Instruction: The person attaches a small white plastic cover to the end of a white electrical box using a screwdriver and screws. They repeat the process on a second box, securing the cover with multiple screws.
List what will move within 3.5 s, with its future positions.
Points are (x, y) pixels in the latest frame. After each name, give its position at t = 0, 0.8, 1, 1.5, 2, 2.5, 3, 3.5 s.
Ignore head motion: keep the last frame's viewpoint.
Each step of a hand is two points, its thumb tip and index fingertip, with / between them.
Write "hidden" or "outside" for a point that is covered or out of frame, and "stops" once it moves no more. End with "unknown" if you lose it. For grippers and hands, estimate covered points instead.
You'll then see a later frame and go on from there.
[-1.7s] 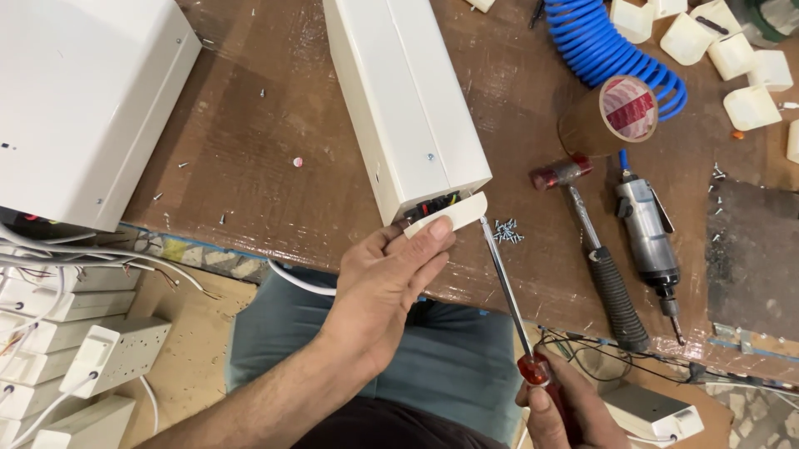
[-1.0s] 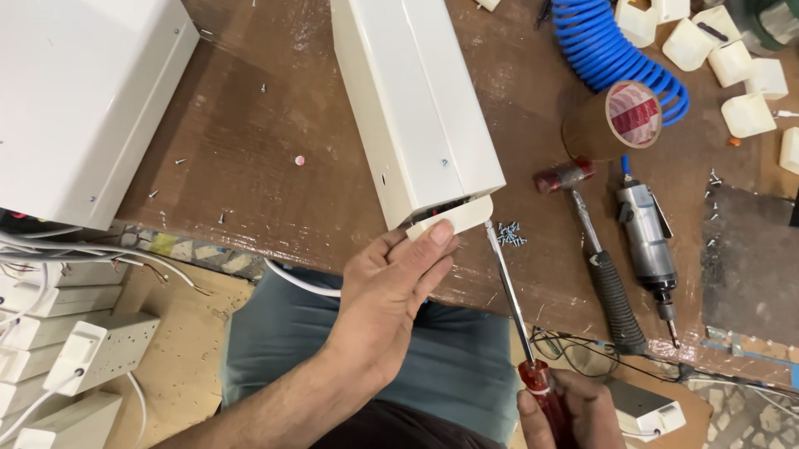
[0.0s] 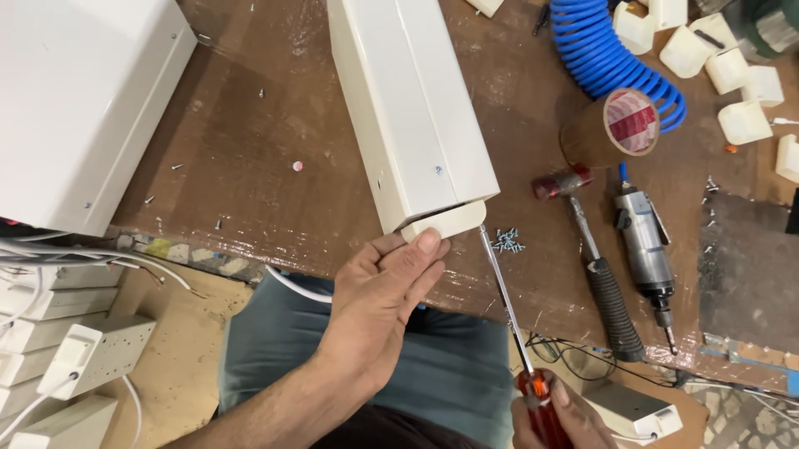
white electrical box with cable: (412, 110) (415, 107) (409, 107) (415, 108) (413, 98) (380, 83) (373, 81) (423, 102)
red-handled screwdriver: (529, 367) (516, 364) (514, 365) (493, 387) (467, 361) (479, 345) (485, 355) (493, 366)
small white plastic cover: (447, 222) (447, 220) (443, 220) (450, 220) (453, 216) (430, 210) (425, 206) (472, 186)
left hand: (423, 239)/(419, 237) (423, 240)/(418, 234) (420, 244)/(416, 235) (408, 232)/(424, 238) (416, 233)/(421, 235) (419, 241)/(415, 237) (390, 224)/(403, 209) (416, 261)/(406, 219)
right hand: (560, 388)/(526, 389) (534, 388)/(507, 382) (529, 399)/(516, 379) (507, 417)/(510, 399) (465, 386)/(490, 369) (481, 368)/(504, 352) unknown

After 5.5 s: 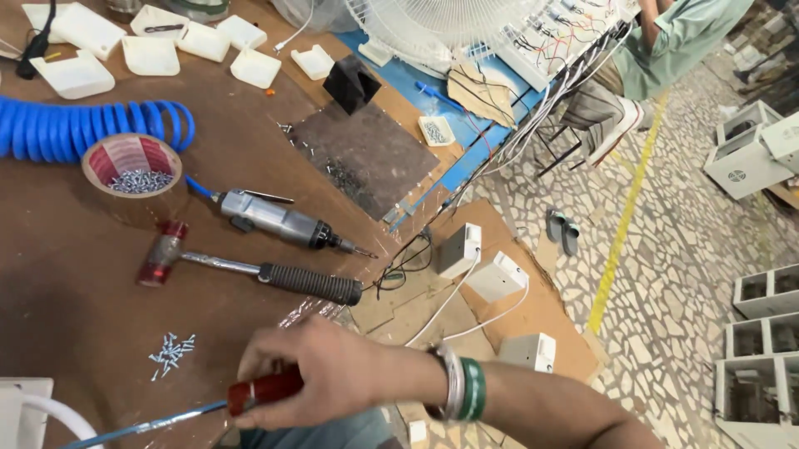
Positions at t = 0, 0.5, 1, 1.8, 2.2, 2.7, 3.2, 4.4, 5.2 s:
red-handled screwdriver: (222, 404) (208, 411) (221, 414) (270, 382) (272, 382) (282, 366) (280, 365) (263, 320) (271, 318)
right hand: (247, 438)/(246, 403) outside/(243, 407) (246, 437)/(243, 397) (293, 381)/(294, 355) (295, 380)/(300, 377) (313, 383)/(306, 363) (309, 377)/(304, 345) (280, 335)/(282, 300) (291, 326)/(289, 304)

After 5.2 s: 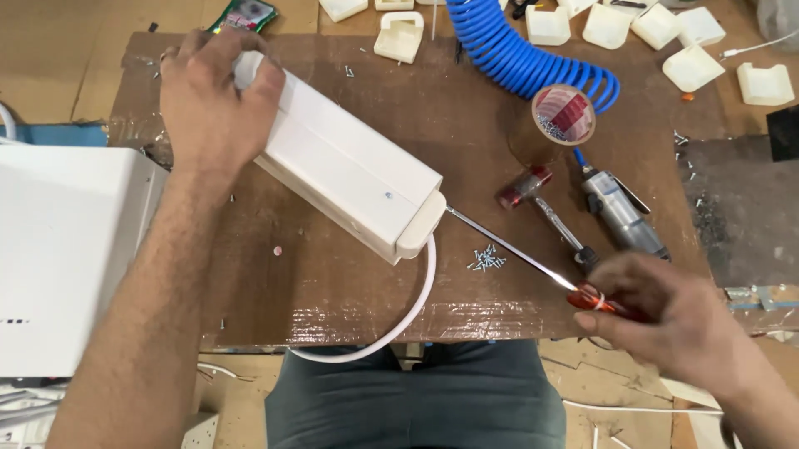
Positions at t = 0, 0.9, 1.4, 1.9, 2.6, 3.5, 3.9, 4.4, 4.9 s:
white electrical box with cable: (340, 160) (307, 146) (316, 149) (326, 154) (338, 162) stops
red-handled screwdriver: (568, 287) (559, 277) (578, 272) (578, 281) (566, 289) (568, 287) (569, 287) (572, 278) (563, 286)
left hand: (263, 79)/(258, 54) (286, 68)/(279, 43) unknown

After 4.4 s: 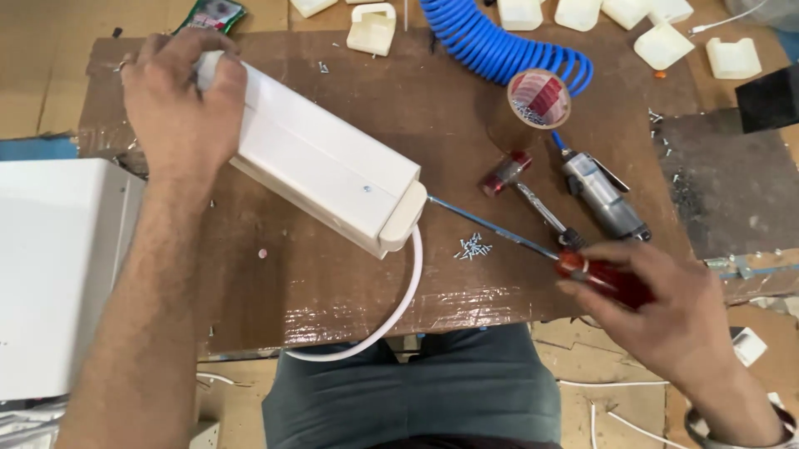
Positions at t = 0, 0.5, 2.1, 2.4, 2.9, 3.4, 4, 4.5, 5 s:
white electrical box with cable: (315, 155) (317, 157) (310, 151) (311, 153) (339, 160) (339, 152) (306, 157) stops
red-handled screwdriver: (553, 257) (545, 265) (500, 312) (502, 309) (500, 296) (498, 286) (497, 315) stops
left hand: (224, 72)/(225, 53) (219, 79)/(225, 61) (215, 69)/(208, 48) (217, 70)/(209, 49) (240, 63)/(219, 41) (237, 59)/(217, 36) (210, 65)/(209, 52) (201, 79)/(210, 62) (202, 74)/(192, 57)
right hand: (571, 292)/(578, 260) (571, 272)/(580, 261) (518, 324)/(529, 320) (518, 326)/(525, 321) unknown

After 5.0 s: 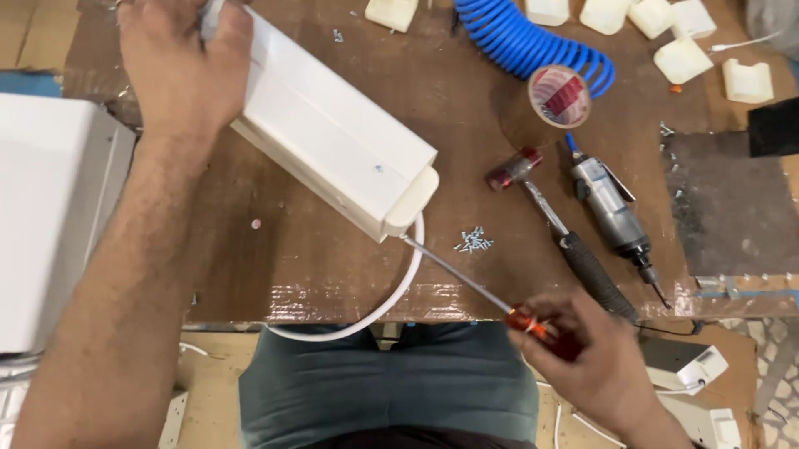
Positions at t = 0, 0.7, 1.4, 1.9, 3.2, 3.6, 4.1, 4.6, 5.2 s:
red-handled screwdriver: (507, 311) (500, 314) (508, 310) (546, 278) (551, 268) (549, 275) (525, 312) (493, 318) (502, 311)
left hand: (232, 23)/(224, 2) (238, 15)/outside (234, 13)/outside (234, 13)/outside (237, 20)/outside (232, 22)/(240, 7) (224, 18)/(231, 1) (226, 20)/outside (240, 17)/(217, 6)
right hand: (517, 339)/(524, 319) (523, 326)/(512, 324) (521, 333)/(523, 315) (555, 305)/(569, 277) (582, 281)/(577, 287) (563, 294)/(569, 271) (541, 331)/(540, 309) (497, 344)/(518, 309) (512, 339)/(543, 324)

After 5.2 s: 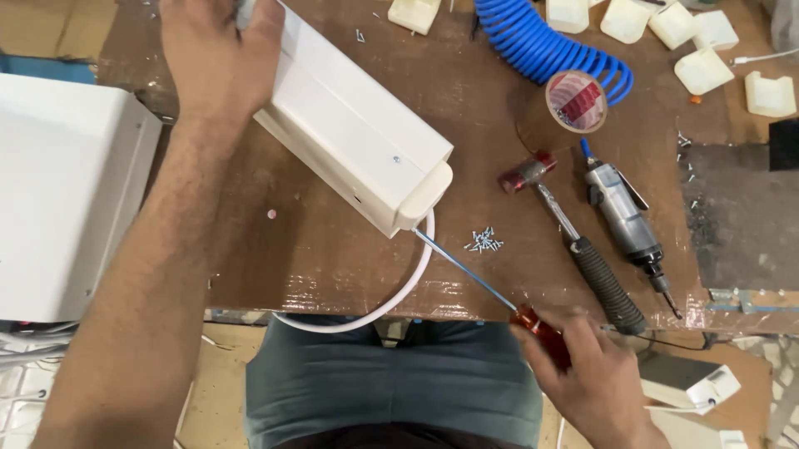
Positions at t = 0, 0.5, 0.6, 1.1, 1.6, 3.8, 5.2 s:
white electrical box with cable: (347, 118) (342, 123) (348, 119) (353, 119) (347, 121) (291, 329) outside
red-handled screwdriver: (514, 309) (509, 310) (512, 314) (522, 309) (525, 228) hidden hidden
left hand: (273, 9)/outside (273, 6)/outside (275, 11)/(255, 2) (269, 14)/outside (260, 16)/outside outside outside
right hand: (523, 338)/(555, 324) (518, 335)/(544, 318) (516, 334)/(538, 320) (532, 326)/(539, 318) (527, 242)/(542, 227) outside (242, 377)/(239, 353)

